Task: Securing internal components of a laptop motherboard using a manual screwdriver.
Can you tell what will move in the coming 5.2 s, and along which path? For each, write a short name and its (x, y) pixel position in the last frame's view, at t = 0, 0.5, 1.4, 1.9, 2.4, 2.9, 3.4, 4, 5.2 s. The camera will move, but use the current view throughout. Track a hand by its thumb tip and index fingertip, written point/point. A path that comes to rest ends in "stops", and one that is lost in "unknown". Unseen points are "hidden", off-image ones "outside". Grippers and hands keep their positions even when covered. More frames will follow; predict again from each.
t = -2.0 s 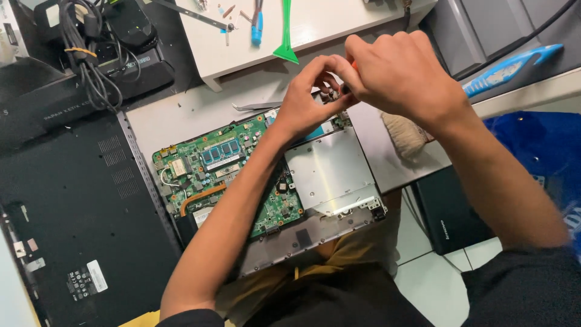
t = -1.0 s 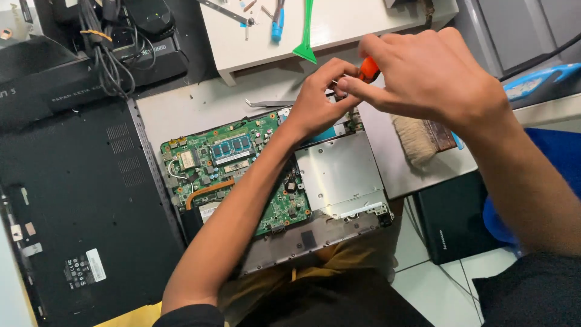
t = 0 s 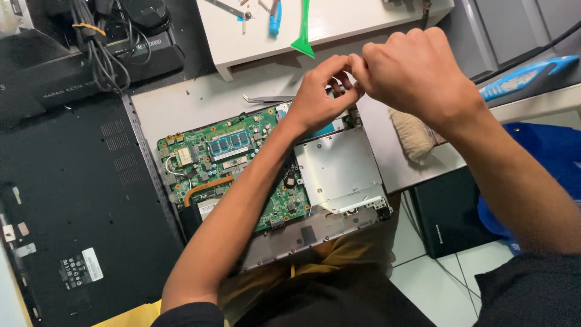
orange and black screwdriver: (361, 76) (374, 73) (368, 73) (374, 70) (366, 120) (389, 111) (380, 115) (375, 117) (327, 79)
left hand: (360, 89)/(362, 79) (340, 89)/(364, 69) (338, 88)/(363, 72) (339, 82)/(359, 75) (355, 85)/(353, 101) (352, 141)/(352, 110) (298, 140)/(306, 119) (266, 150)/(271, 132) (268, 157)/(283, 135)
right hand: (359, 53)/(389, 76) (363, 86)/(384, 63) (354, 80)/(382, 70) (354, 71)/(379, 70) (364, 118)/(365, 102) (396, 116)/(395, 93) (384, 118)/(383, 98) (376, 124)/(373, 104) (310, 82)/(321, 79)

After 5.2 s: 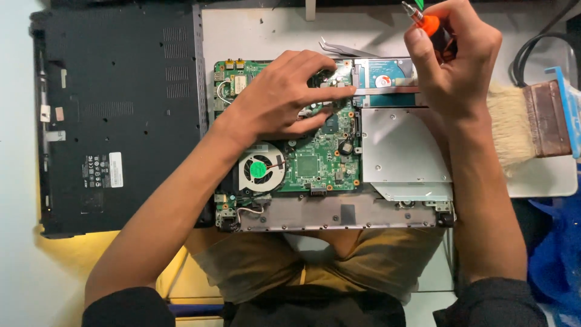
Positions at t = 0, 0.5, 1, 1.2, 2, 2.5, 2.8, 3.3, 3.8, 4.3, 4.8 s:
orange and black screwdriver: (434, 31) (432, 36) (425, 39) (425, 38) (423, 43) (402, 47) (380, 52) (327, 46) (335, 55) (343, 48) (348, 55)
left hand: (326, 115)/(356, 89) (327, 110)/(351, 94) (327, 113)/(349, 97) (328, 112)/(347, 83) (258, 2)/outside (252, 27)/(254, 30) (240, 31)/(242, 29) (248, 31)/(253, 28) (252, 28)/(254, 29) (246, 18)/(249, 25) (253, 23)/(255, 28)
right hand: (413, 29)/(424, 32) (411, 35)/(425, 35) (402, 39)/(415, 38) (401, 37)/(415, 39) (415, 61)/(414, 31) (399, 60)/(398, 37) (374, 69)/(367, 31) (317, 56)/(322, 42) (327, 68)/(328, 50) (337, 57)/(338, 43) (336, 63)/(340, 56)

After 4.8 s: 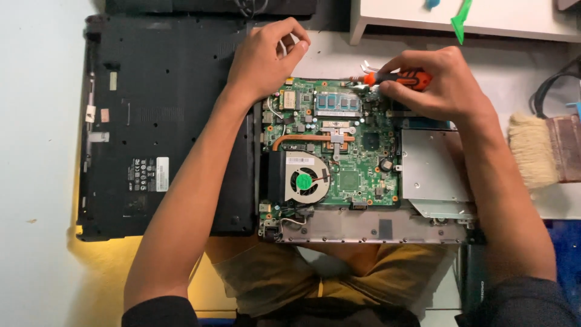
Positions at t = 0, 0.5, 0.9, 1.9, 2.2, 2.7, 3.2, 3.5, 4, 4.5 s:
left hand: (305, 44)/(306, 48) (304, 46)/(305, 51) (303, 49)/(305, 53) (301, 41)/(293, 51) (293, 36)/(295, 52) (289, 30)/(301, 47) (296, 37)/(300, 53) (301, 39)/(291, 51) (310, 58)/(324, 40) (305, 54)/(308, 52)
right hand: (381, 86)/(383, 79) (386, 76)/(385, 74) (387, 75)/(387, 73) (389, 74)/(389, 70) (388, 75)/(391, 69) (387, 75)/(390, 69) (387, 75)/(391, 69) (388, 76)/(390, 70) stops

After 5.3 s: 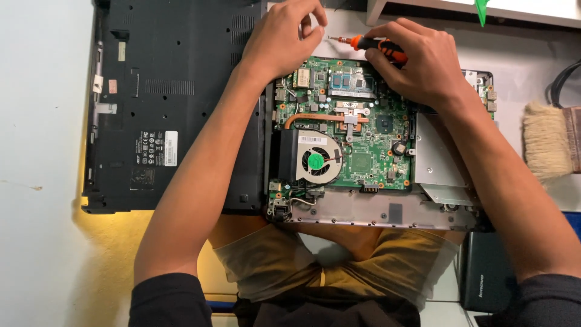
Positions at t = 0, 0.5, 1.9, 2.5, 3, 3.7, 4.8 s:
orange and black screwdriver: (374, 45) (387, 51) (392, 48) (389, 52) (390, 50) (486, 121) (448, 125)
tiny silver screw: hidden (336, 44) (340, 37) (340, 47) (341, 51) (428, 145) (418, 156)
left hand: (317, 30)/(321, 28) (333, 51)/(336, 39) (335, 34)/(338, 38) (337, 47)/(338, 48) (339, 50)/(338, 50) (418, 148)/(415, 137) (401, 150)/(400, 143)
right hand: (370, 51)/(369, 38) (382, 59)/(381, 44) (386, 52)/(387, 39) (384, 56)/(384, 42) (380, 57)/(375, 44) (465, 130)/(480, 107) (436, 135)/(467, 125)

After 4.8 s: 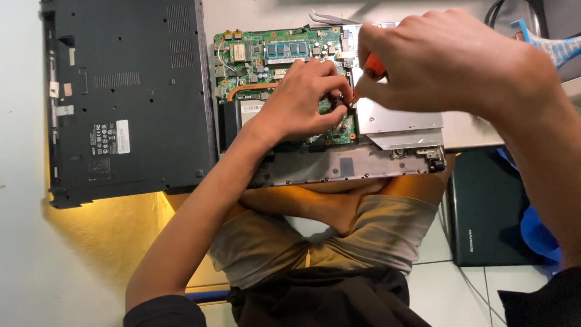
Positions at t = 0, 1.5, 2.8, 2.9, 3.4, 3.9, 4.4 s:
left hand: (345, 108)/(344, 102) (359, 101)/(361, 80) (358, 99)/(367, 90) (350, 92)/(367, 84) (362, 104)/(367, 89) (359, 98)/(357, 100) (359, 97)/(358, 101)
right hand: (359, 82)/(389, 69) (357, 57)/(353, 22) (360, 62)/(422, 75) (365, 64)/(360, 44) (339, 51)/(427, 90) (328, 72)/(405, 81) (351, 74)/(391, 69)

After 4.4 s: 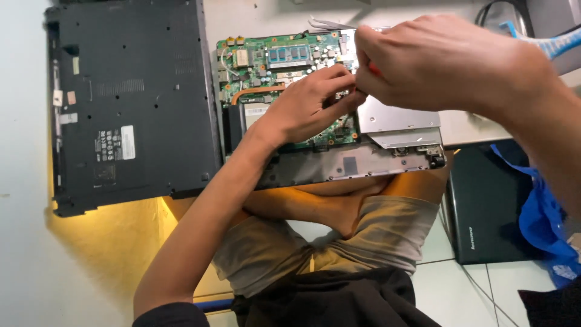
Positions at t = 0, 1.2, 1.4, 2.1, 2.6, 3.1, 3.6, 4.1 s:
orange and black screwdriver: (373, 70) (372, 72) (375, 77) (375, 76) (411, 47) (418, 32) (420, 45) (410, 51)
left hand: (363, 96)/(359, 100) (340, 108)/(351, 105) (338, 106)/(347, 108) (340, 107)/(348, 108) (340, 100)/(349, 103) (352, 111)/(347, 100) (353, 108)/(346, 106) (279, 53)/(285, 45)
right hand: (354, 74)/(392, 69) (342, 81)/(405, 71) (361, 96)/(386, 70) (360, 95)/(396, 83) (395, 71)/(404, 61) (415, 31)/(418, 28) (420, 44)/(424, 39) (406, 50)/(412, 50)

